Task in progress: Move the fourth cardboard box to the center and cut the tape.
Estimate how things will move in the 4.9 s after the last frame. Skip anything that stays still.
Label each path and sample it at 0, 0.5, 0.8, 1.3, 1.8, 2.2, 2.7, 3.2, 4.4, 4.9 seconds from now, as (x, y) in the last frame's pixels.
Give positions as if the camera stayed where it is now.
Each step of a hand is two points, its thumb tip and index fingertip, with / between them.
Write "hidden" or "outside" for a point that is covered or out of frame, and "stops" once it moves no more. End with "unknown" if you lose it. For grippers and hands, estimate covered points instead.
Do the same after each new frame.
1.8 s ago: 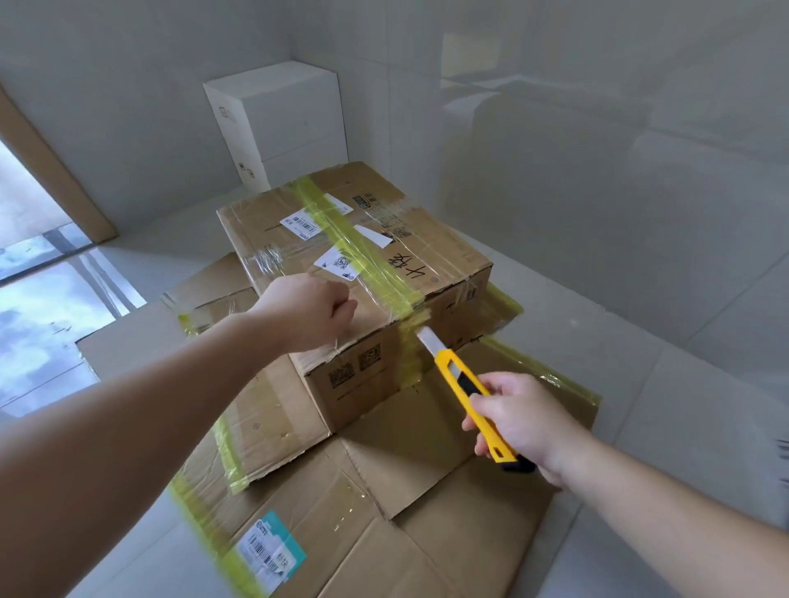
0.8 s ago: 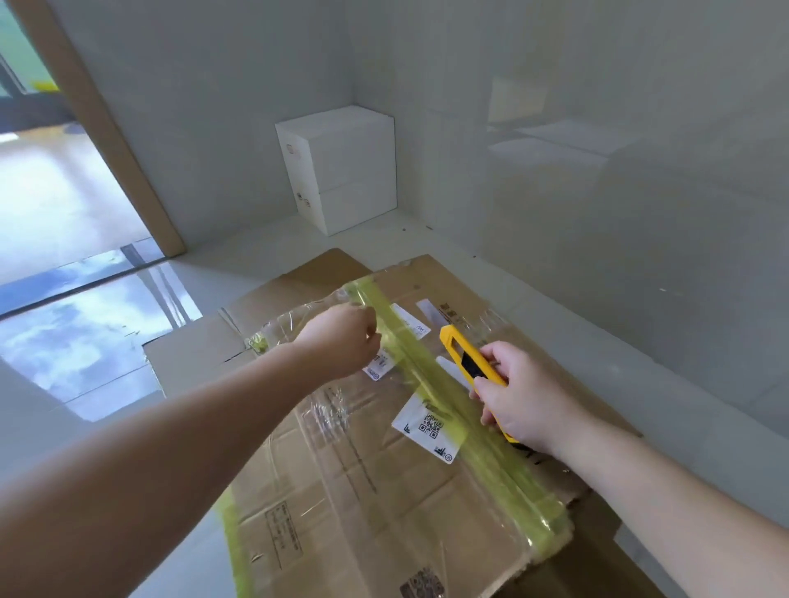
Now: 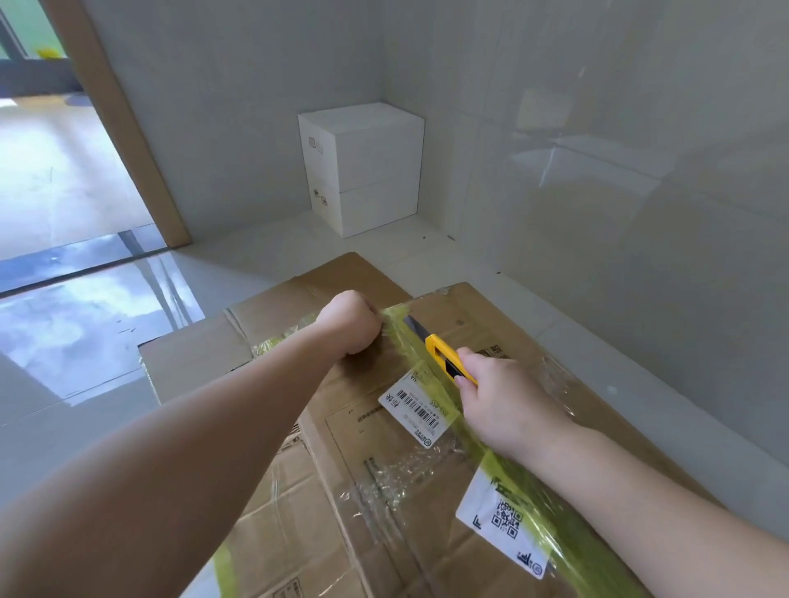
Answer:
yellow utility knife: (450, 360) (429, 357) (418, 353) (408, 342) (426, 362) (441, 381) (471, 424) (483, 441) (539, 518) (546, 526)
brown SF Express cardboard box: (450, 462) (451, 463) (450, 467) (447, 461) (462, 466) (466, 470) (475, 467) (475, 479) (492, 497) (497, 504)
left hand: (369, 316)/(369, 328) (372, 318)/(363, 320) (369, 319)/(355, 322) (370, 323)/(354, 320) (367, 326)/(358, 320) (371, 326)/(358, 319) (373, 324)/(360, 317) (394, 363)/(437, 372) (432, 415)/(463, 421) (446, 434)/(478, 438)
right hand: (458, 368)/(456, 357) (441, 367)/(438, 348) (439, 377)/(429, 357) (433, 360)/(425, 356) (448, 380)/(439, 362) (467, 403)/(455, 384) (499, 452)/(483, 421) (507, 476)/(495, 441) (573, 555)/(548, 507) (581, 561)/(551, 499)

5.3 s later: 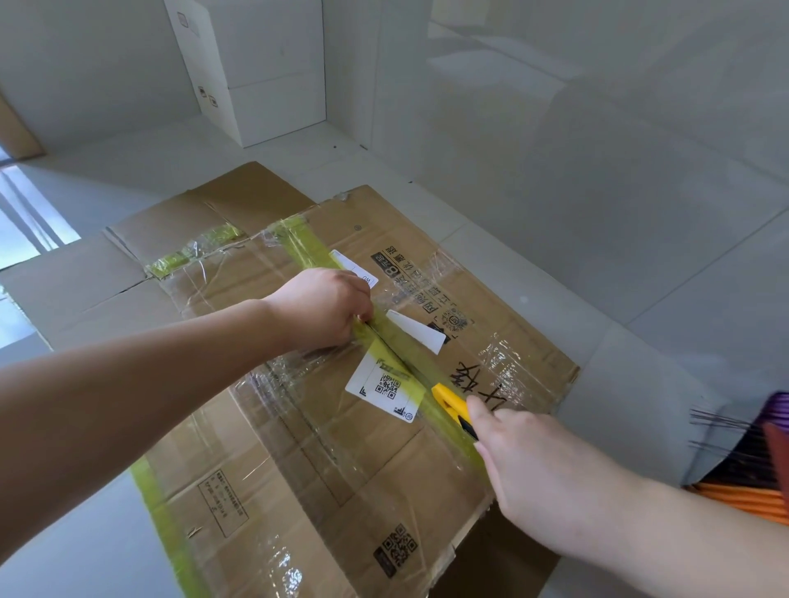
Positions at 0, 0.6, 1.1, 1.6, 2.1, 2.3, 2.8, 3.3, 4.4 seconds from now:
yellow utility knife: (455, 408) (453, 407) (497, 451) (525, 479) (545, 500) (549, 506) (567, 530) (577, 548) (693, 472)
brown SF Express cardboard box: (376, 358) (375, 364) (372, 361) (360, 356) (349, 354) (343, 352) (337, 346) (333, 348) (322, 321)
left hand: (338, 312)/(369, 317) (363, 356)/(393, 361) (386, 363)/(404, 379) (389, 373)/(415, 383) (454, 426)/(461, 439) (449, 417)/(465, 440) (462, 419)/(465, 438) (451, 421)/(463, 434) (698, 482)/(648, 491)
right hand: (481, 427)/(457, 362) (486, 428)/(461, 368) (519, 474)/(494, 403) (550, 508)/(521, 431) (572, 535)/(542, 454) (574, 544)/(541, 463) (587, 580)/(559, 486) outside/(594, 544) (670, 474)/(737, 497)

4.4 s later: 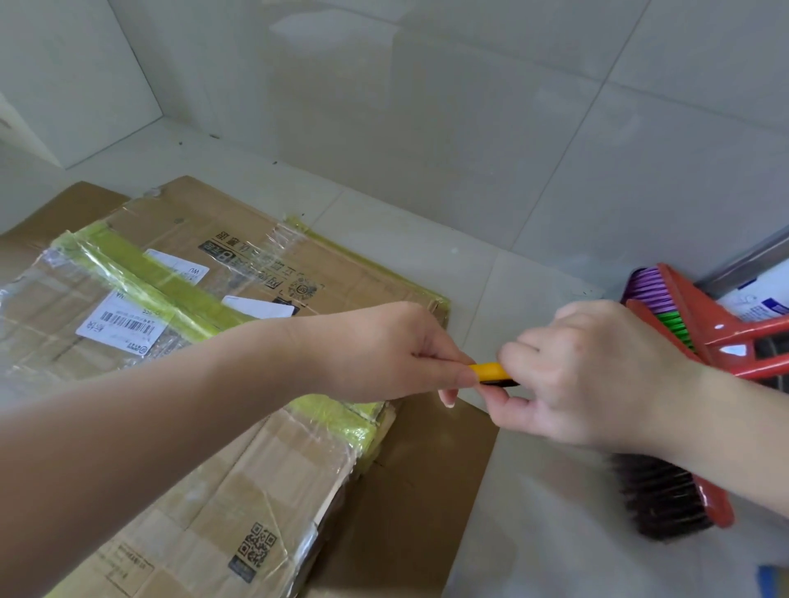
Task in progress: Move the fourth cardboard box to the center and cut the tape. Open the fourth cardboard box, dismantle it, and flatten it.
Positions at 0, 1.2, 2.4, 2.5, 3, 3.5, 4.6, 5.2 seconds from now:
yellow utility knife: (492, 374) (480, 261) (494, 276) (494, 284) stops
brown SF Express cardboard box: (216, 345) (216, 345) (216, 345) (216, 345) (244, 381) (255, 386) (282, 368) (294, 349)
left hand: (492, 382)/(470, 404) (452, 256)/(442, 242) (467, 264)/(471, 254) (454, 242)/(459, 232) (208, 315)/(262, 319) (189, 335)/(252, 337) (226, 312)/(264, 303) (185, 284)/(226, 279)
right hand: (489, 380)/(542, 382) (511, 269)/(497, 245) (485, 263)/(494, 263) (471, 237)/(476, 234) (271, 322)/(267, 295) (283, 365)/(275, 320) (346, 261)/(367, 240) (268, 334)/(238, 283)

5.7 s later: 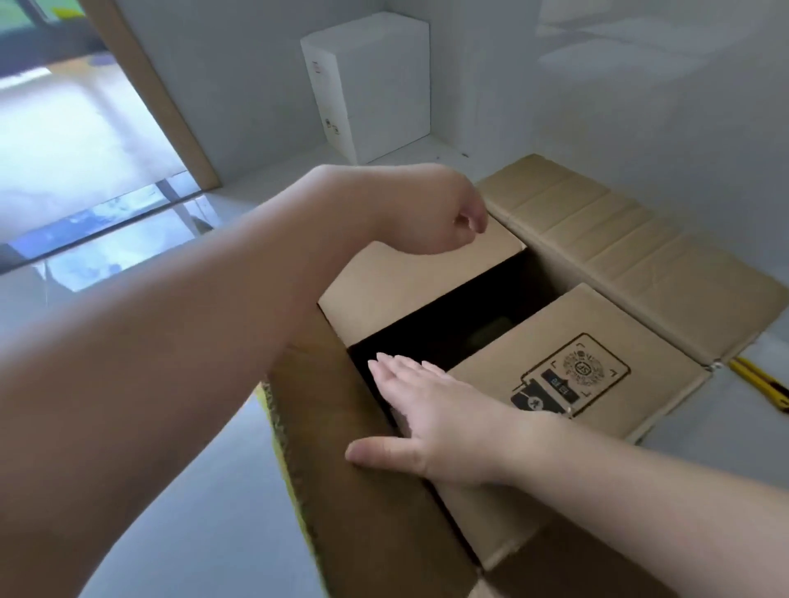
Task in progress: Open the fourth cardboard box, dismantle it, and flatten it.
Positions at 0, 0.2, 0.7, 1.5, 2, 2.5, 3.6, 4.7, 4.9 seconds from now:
brown SF Express cardboard box: (475, 364) (472, 370) (456, 372) (477, 390) (459, 348) (452, 349) (467, 361) (495, 307) (501, 300)
left hand: (472, 223)/(486, 228) (433, 270)/(449, 276) (417, 287)/(441, 298) (459, 351)/(480, 337) (412, 271)/(447, 229) (333, 275)/(335, 229) (486, 536)/(576, 459) (548, 350)/(548, 329) (551, 303)/(549, 295)
right hand: (346, 454)/(365, 355) (340, 511)/(371, 381) (430, 330)/(483, 363) (556, 409)/(637, 442) (483, 323)/(516, 321) (488, 327)/(516, 325) (698, 305)/outside (755, 217)/(767, 180) (706, 217)/(694, 188)

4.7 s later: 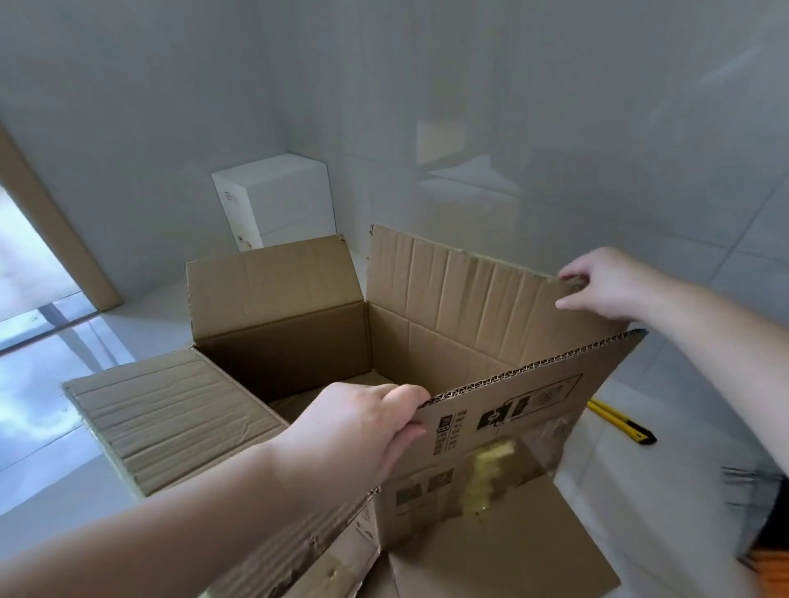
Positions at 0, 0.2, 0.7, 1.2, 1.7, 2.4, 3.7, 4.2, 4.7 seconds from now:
brown SF Express cardboard box: (394, 395) (399, 388) (394, 383) (370, 402) (364, 404) (357, 401) (402, 245) (311, 344) (302, 423)
left hand: (426, 426)/(426, 408) (426, 387)/(425, 380) (390, 310)/(405, 310) (352, 429)/(368, 296) (357, 344)/(374, 283) (358, 308)/(355, 301) (342, 158)/(354, 159) (243, 322)/(284, 318) (159, 426)/(197, 410)
right hand: (555, 303)/(557, 279) (526, 307)/(516, 287) (516, 322)/(535, 338) (460, 332)/(467, 328) (465, 348)/(461, 343) (346, 344)/(380, 353) (492, 191)/(472, 195) (354, 369)/(347, 374) (221, 507)/(233, 488)

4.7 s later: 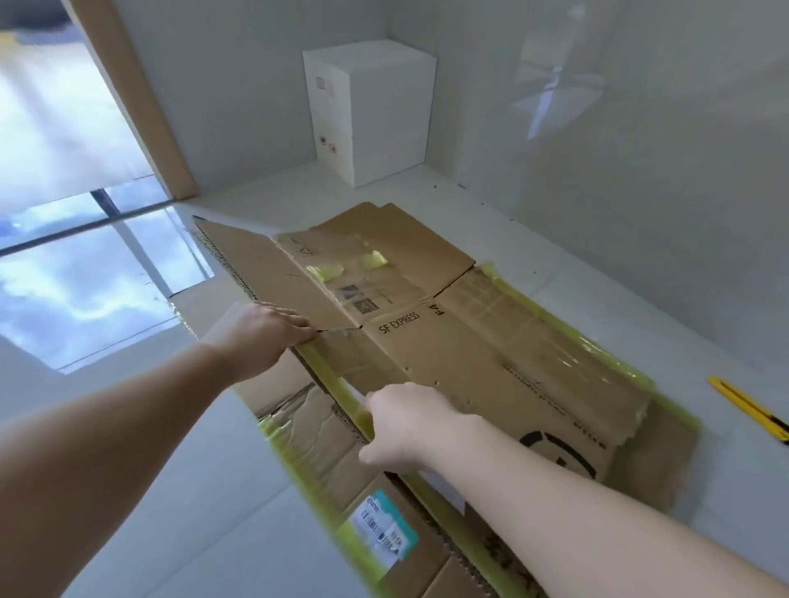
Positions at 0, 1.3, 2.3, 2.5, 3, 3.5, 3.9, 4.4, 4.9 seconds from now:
brown SF Express cardboard box: (444, 364) (405, 368) (430, 355) (430, 358) (440, 375) (431, 385) (433, 386) (457, 376) (456, 371)
stack of flattened cardboard: (351, 475) (351, 475) (351, 475) (351, 475) (351, 475) (351, 475) (616, 534) (635, 505) (650, 514)
left hand: (279, 339)/(317, 328) (376, 397)/(370, 353) (438, 307)/(432, 282) (437, 301)/(428, 275) (429, 317)/(418, 291) (316, 425)/(289, 397) (315, 427)/(266, 446) (352, 398)/(334, 413) (365, 398)/(337, 417)
right hand: (373, 442)/(373, 421) (466, 412)/(486, 377) (453, 327)/(476, 304) (521, 336)/(554, 325) (405, 449)/(424, 403) (384, 509)/(418, 444) outside/(389, 492) (441, 559)/(433, 458) (445, 554)/(439, 473)

